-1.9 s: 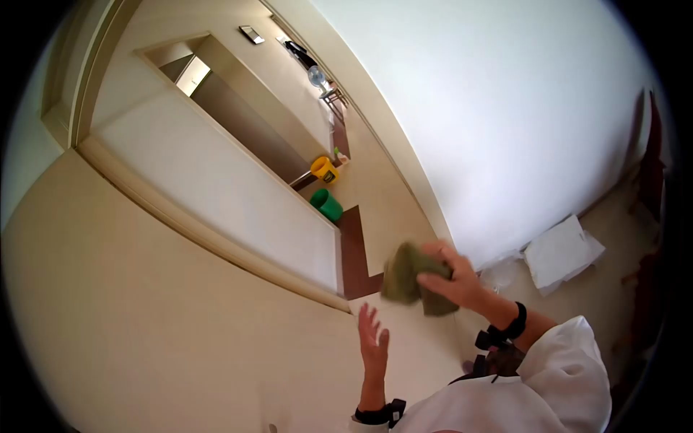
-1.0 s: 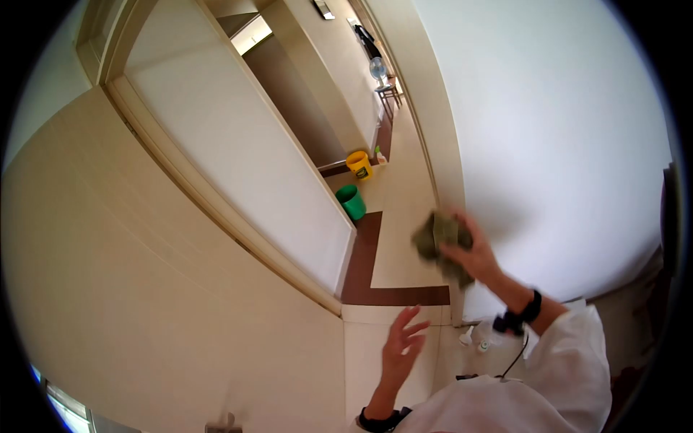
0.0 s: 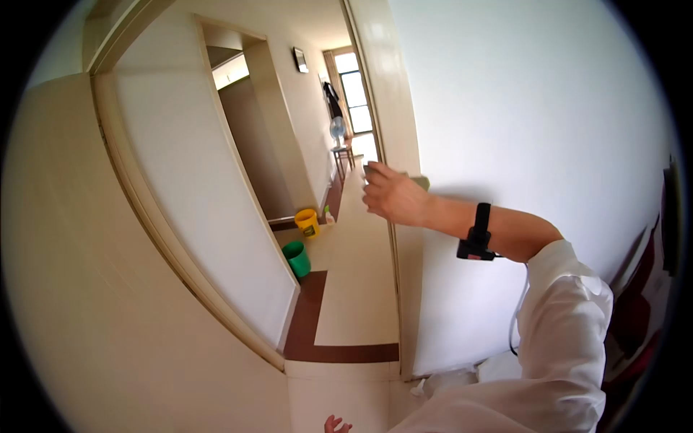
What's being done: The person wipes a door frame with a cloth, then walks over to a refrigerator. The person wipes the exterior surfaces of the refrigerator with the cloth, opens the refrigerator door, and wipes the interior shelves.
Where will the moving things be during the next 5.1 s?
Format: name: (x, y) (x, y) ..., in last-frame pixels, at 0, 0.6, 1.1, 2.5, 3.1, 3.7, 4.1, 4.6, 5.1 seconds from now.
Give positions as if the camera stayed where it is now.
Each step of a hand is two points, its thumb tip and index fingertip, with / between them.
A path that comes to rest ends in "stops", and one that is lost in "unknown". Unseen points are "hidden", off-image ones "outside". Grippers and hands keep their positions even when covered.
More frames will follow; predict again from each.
olive green cloth: (398, 184) (377, 111) hidden outside outside hidden hidden hidden hidden
left hand: (345, 423)/(332, 414) (348, 425)/(335, 418) (334, 429)/(315, 420) outside outside unknown
right hand: (374, 193)/(370, 189) (357, 127)/(358, 126) (334, 110)/(339, 102) outside outside unknown

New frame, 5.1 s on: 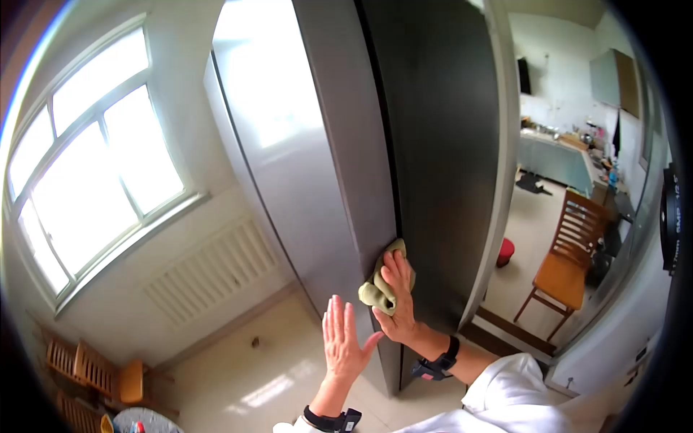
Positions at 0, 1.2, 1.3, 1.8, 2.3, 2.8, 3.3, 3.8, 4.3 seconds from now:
olive green cloth: (386, 281) (266, 11) outside (267, 11) outside (243, 49) (255, 111) (265, 139) (247, 63)
left hand: (379, 335)/(348, 305) (375, 312)/(367, 282) (375, 311)/(368, 281) (376, 306)/(367, 278) (336, 282)/(320, 252) (276, 270)/(270, 251) (247, 300)/(245, 284) (262, 314)/(259, 298) (258, 313)/(256, 299)
right hand: (376, 305)/(386, 265) (266, 38)/(257, 10) (261, 10)/outside (262, 42)/(259, 20) (253, 14)/outside (231, 67)/(232, 48) (261, 125)/(244, 121) (261, 154)/(252, 147) (251, 78)/(244, 60)

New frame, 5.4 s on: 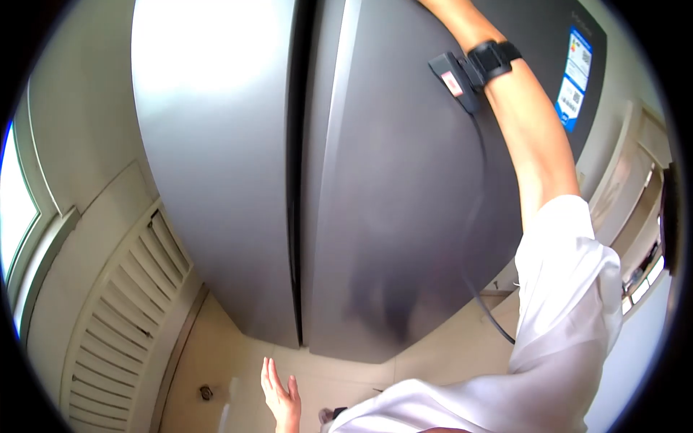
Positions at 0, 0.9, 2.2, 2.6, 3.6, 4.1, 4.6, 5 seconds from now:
olive green cloth: hidden (534, 85) (490, 272) (491, 308) (462, 327) (518, 284) (513, 288) (511, 287)

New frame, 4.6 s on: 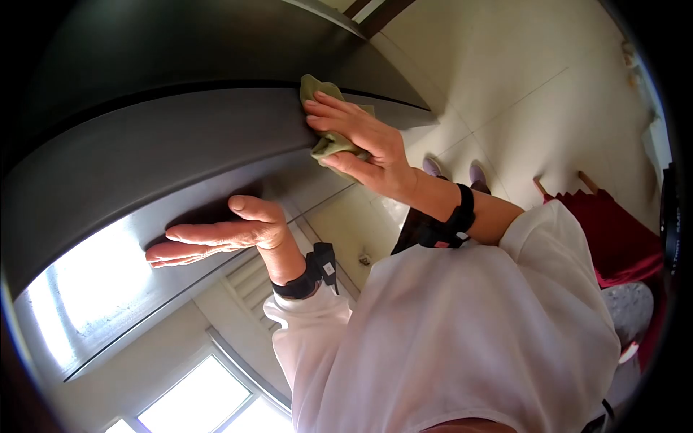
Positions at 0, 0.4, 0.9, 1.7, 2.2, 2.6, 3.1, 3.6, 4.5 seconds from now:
olive green cloth: (334, 121) (327, 127) (385, 181) (218, 230) (204, 241) (294, 184) (223, 230) (307, 193) (274, 186)
left hand: (237, 196)/(163, 229) (234, 191)/(165, 216) (359, 188)/(309, 170) (230, 219)/(210, 231) (215, 231)/(198, 244) (304, 178)/(283, 185) (220, 236)/(216, 230) (294, 195)/(301, 193) (277, 187)/(264, 189)
right hand: (331, 158)/(319, 119) (327, 151)/(322, 123) (403, 139)/(390, 137) (388, 169)/(390, 153) (418, 172)/(417, 158) (432, 168)/(431, 158) (440, 179)/(439, 170) (440, 185)/(438, 177) (464, 181)/(461, 174)

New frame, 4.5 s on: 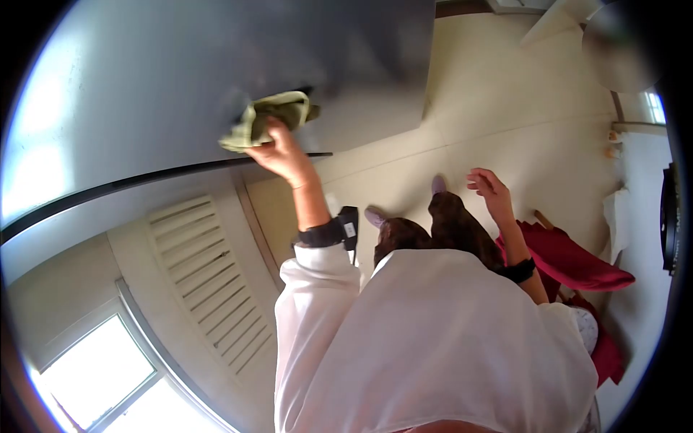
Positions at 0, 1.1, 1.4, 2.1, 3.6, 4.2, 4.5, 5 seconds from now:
olive green cloth: (269, 119) (327, 121) (416, 69) (396, 81) (453, 148) (472, 115) (450, 63) (432, 21)
left hand: (274, 120)/(252, 121) (294, 221)/(287, 208) (309, 252)/(303, 243) (310, 262)/(307, 257) (449, 151)/(442, 140) (424, 135)/(421, 129) (424, 124)/(423, 122) (432, 142)/(429, 141)
right hand: (478, 178)/(474, 172) (350, 102)/(339, 107) (458, 50)/(426, 51) (441, 67)/(409, 53) (482, 149)/(470, 137) (484, 108)/(470, 108) (458, 72)/(444, 51) (436, 56)/(439, 14)

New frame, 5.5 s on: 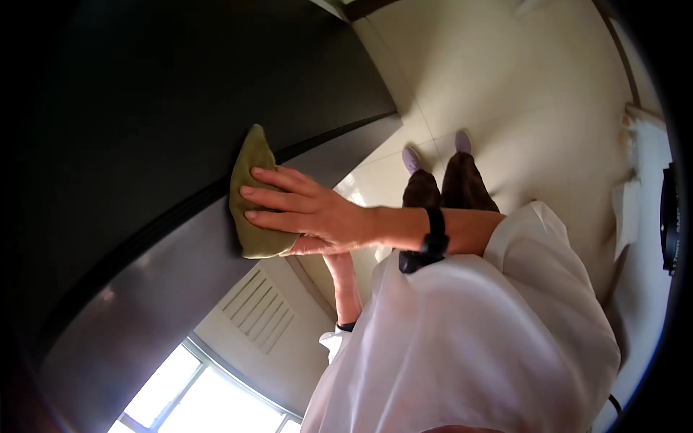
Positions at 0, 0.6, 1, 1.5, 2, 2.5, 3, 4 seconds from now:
olive green cloth: (260, 197) (312, 200) (323, 160) (343, 149) (366, 128) (385, 116) (391, 114) (396, 111)
left hand: (337, 231)/(330, 219) (358, 233)/(358, 222) (371, 229)/(371, 219) (400, 246)/(388, 227) (414, 228)/(394, 202) (413, 229)/(400, 197) (418, 223)/(401, 208) (418, 220)/(401, 192)
right hand: (287, 243)/(253, 207) (318, 239)/(312, 191) (328, 197)/(326, 155) (345, 179)/(341, 149) (362, 151)/(358, 131) (380, 126)/(380, 115) (384, 118)/(388, 112) (389, 113)/(393, 110)

